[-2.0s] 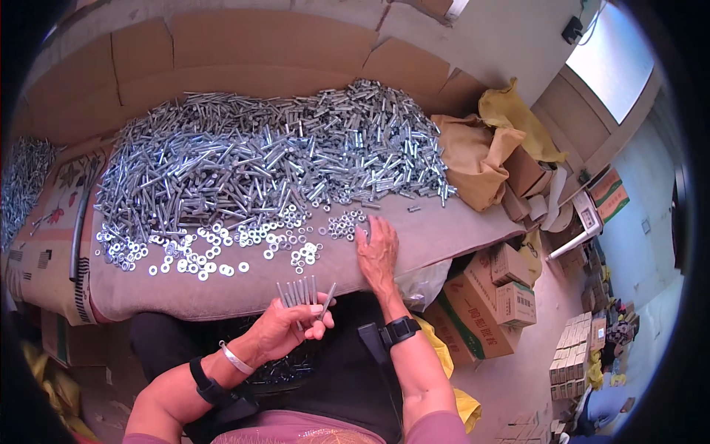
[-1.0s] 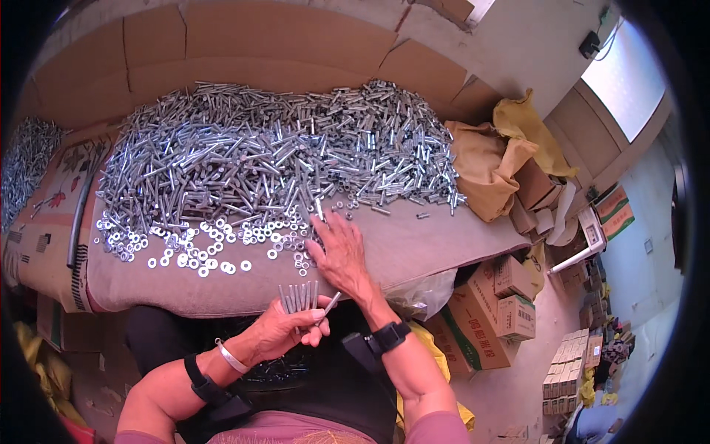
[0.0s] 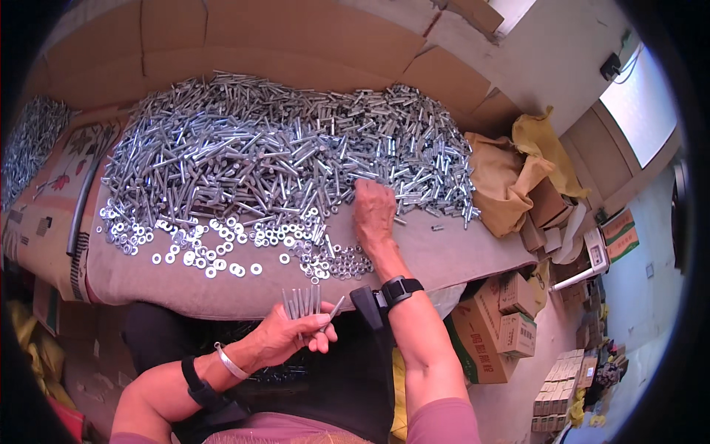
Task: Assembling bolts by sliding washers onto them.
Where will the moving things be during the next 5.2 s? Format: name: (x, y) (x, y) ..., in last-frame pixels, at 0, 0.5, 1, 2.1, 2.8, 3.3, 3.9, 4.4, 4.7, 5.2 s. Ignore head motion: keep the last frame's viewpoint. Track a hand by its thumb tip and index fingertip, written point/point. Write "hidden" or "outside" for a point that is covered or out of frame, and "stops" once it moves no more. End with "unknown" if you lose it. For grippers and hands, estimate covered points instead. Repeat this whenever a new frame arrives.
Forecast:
bunch of steel bolts: (302, 304) (295, 301) (283, 316) (284, 335) (253, 330) (275, 312) (278, 310) stops
steel bolt: (334, 310) (326, 303) (317, 315) (322, 337) (289, 332) (309, 312) (313, 308) stops
metal sleeve: hidden (382, 256) (377, 257) (328, 332) (290, 330) (309, 312) stops
left hand: (323, 316)/(332, 310) (318, 311)/(320, 299) (310, 325)/(308, 314) (310, 342)/(317, 337) (279, 333)/(290, 332) (303, 313)/(308, 317) (305, 312)/(307, 313) unknown
right hand: (358, 193)/(360, 189) (396, 261)/(396, 254) (382, 263)/(385, 257) (319, 335)/(320, 317) (363, 249)/(367, 230) (347, 276)/(349, 266) (339, 279)/(342, 275) (340, 259)/(343, 256) (331, 266)/(336, 259) (331, 270)/(332, 263)

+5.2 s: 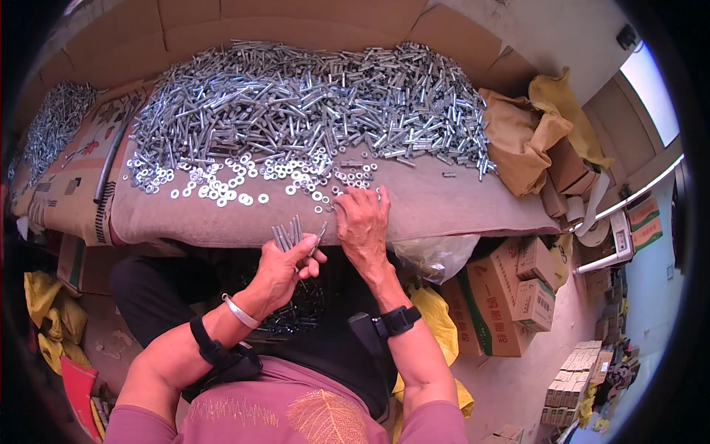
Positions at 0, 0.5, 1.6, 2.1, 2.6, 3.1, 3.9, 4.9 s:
bunch of steel bolts: (287, 240) (287, 238) (267, 237) (279, 234) (283, 238) (270, 224) (272, 247) (258, 269)
steel bolt: (319, 241) (318, 240) (298, 239) (312, 233) (314, 247) (302, 224) (304, 253) hidden
metal sleeve: (318, 243) (317, 242) (298, 240) (311, 235) (314, 249) (301, 227) (302, 256) hidden
right hand: (339, 208)/(340, 201) (335, 209)/(337, 200) (328, 211)/(331, 201) (327, 222)/(326, 216) (326, 232)/(329, 222) (340, 192)/(342, 189) (319, 241)/(319, 233) (277, 265)/(278, 253)

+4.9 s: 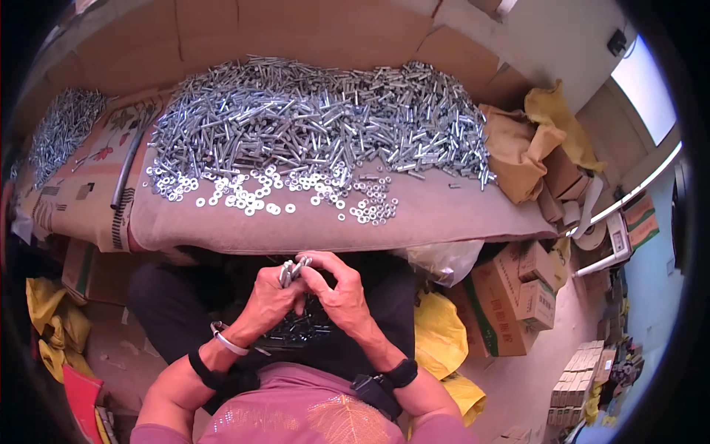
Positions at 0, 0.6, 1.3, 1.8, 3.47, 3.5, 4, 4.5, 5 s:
bunch of steel bolts: (285, 274) (276, 254) (280, 252) (304, 265) (297, 251) (299, 251) (305, 253) (304, 255) (314, 263)
steel bolt: hidden (310, 250) (315, 248) (339, 269) (328, 249) (330, 249) (339, 251) (342, 253) (351, 267)
metal sleeve: hidden hidden hidden (353, 261) (329, 245) (330, 246) (339, 243) hidden hidden
left hand: (309, 276)/(309, 286) (300, 253)/(308, 251) (307, 253)/(310, 250) (331, 272)/(334, 271) (321, 249)/(328, 255) (322, 250)/(329, 256) (331, 252)/(337, 256) (332, 258)/(336, 257) (342, 271)/(344, 271)
right hand: (306, 270)/(305, 259) (352, 201)/(351, 191) (350, 217)/(350, 210) (339, 264)/(339, 258) (352, 226)/(351, 223) (353, 226)/(352, 223) (342, 245)/(335, 246) (383, 228)/(376, 228) (348, 263)/(346, 258)

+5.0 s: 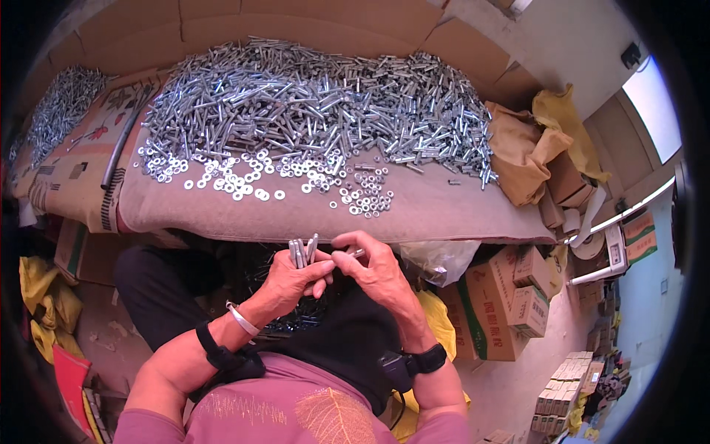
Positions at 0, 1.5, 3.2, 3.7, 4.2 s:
bunch of steel bolts: (302, 253) (258, 235) (283, 226) (284, 233) (280, 254)
steel bolt: (339, 260) (291, 226) (318, 221) (321, 231) (311, 259)
left hand: (330, 263)/(333, 263) (282, 229)/(289, 231) (308, 223)/(314, 228) (310, 233)/(318, 238) (305, 260)/(310, 263)
right hand: (336, 256)/(335, 250) (313, 195)/(313, 193) (353, 186)/(357, 183) (334, 220)/(335, 219) (328, 247)/(326, 242)

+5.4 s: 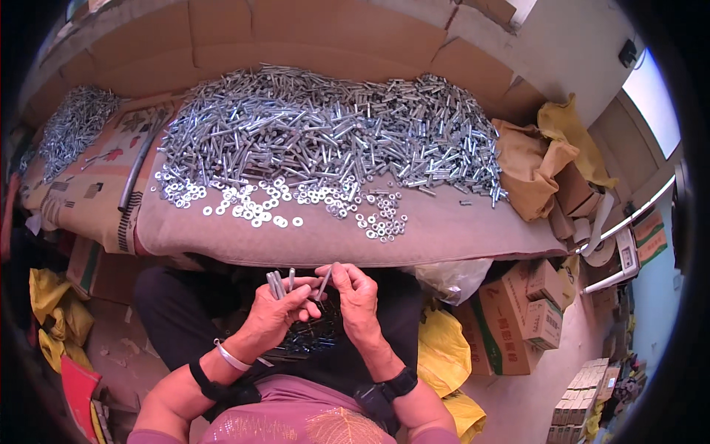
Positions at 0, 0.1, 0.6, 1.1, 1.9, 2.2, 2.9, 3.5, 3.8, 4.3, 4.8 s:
bunch of steel bolts: (277, 285) (280, 284) (274, 273) (272, 273) (293, 278) (293, 274) (269, 271) (280, 272) stops
steel bolt: (324, 282) (322, 283) (306, 269) (307, 266) (330, 280) (324, 277) (302, 261) (314, 264) stops
metal sleeve: hidden hidden hidden hidden (341, 272) (329, 269) (302, 262) (314, 265) stops
left hand: (308, 287)/(317, 283) (309, 284)/(318, 280) (299, 270)/(306, 275) (299, 272)/(304, 270) (320, 282)/(323, 282) (317, 272)/(324, 271) (295, 266)/(302, 267) (306, 267)/(312, 270) (308, 267)/(313, 269) (311, 266)/(316, 268) (306, 269)/(311, 272)
right hand: (334, 266)/(320, 271) (331, 262)/(318, 269) (355, 196)/(363, 201) (358, 194)/(362, 196) (330, 270)/(330, 269) (328, 260)/(328, 260) (335, 240)/(328, 228) (339, 246)/(342, 237) (347, 227)/(350, 224) (342, 232)/(346, 228) (329, 241)/(332, 237)

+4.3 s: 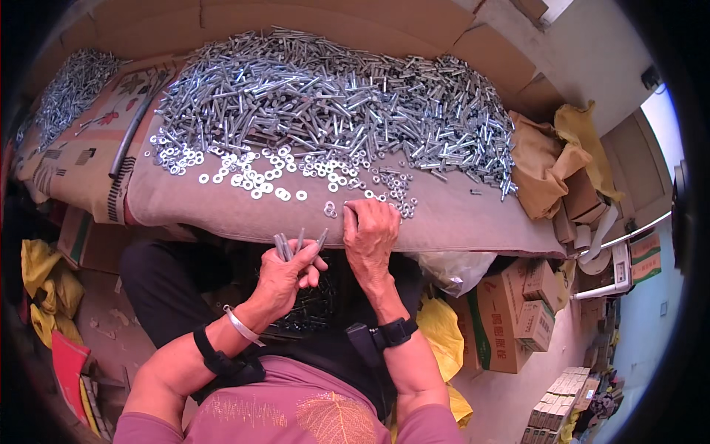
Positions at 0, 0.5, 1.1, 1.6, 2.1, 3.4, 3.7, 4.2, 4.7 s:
bunch of steel bolts: (284, 248) (280, 250) (278, 250) (282, 246) (299, 251) (293, 251) (293, 263) (288, 256) (315, 267)
steel bolt: (319, 241) (316, 243) (313, 243) (319, 237) (335, 253) (331, 256) (328, 261) (322, 247) (338, 260)
metal sleeve: (319, 242) (316, 243) (313, 244) (319, 238) (334, 254) (332, 256) (328, 260) (321, 249) (337, 261)
left hand: (313, 245)/(318, 247) (308, 248)/(313, 250) (305, 246)/(309, 253) (310, 241)/(317, 247) (329, 250)/(334, 256) (322, 255)/(326, 262) (322, 264)/(320, 272) (313, 255)/(317, 256) (338, 261)/(340, 256)
right hand: (348, 210)/(353, 207) (335, 219)/(338, 215) (330, 210)/(334, 206) (340, 207)/(343, 208) (348, 241)/(350, 235) (347, 243)/(346, 238) (344, 253)/(343, 246) (335, 235)/(331, 238) (348, 219)/(335, 228)

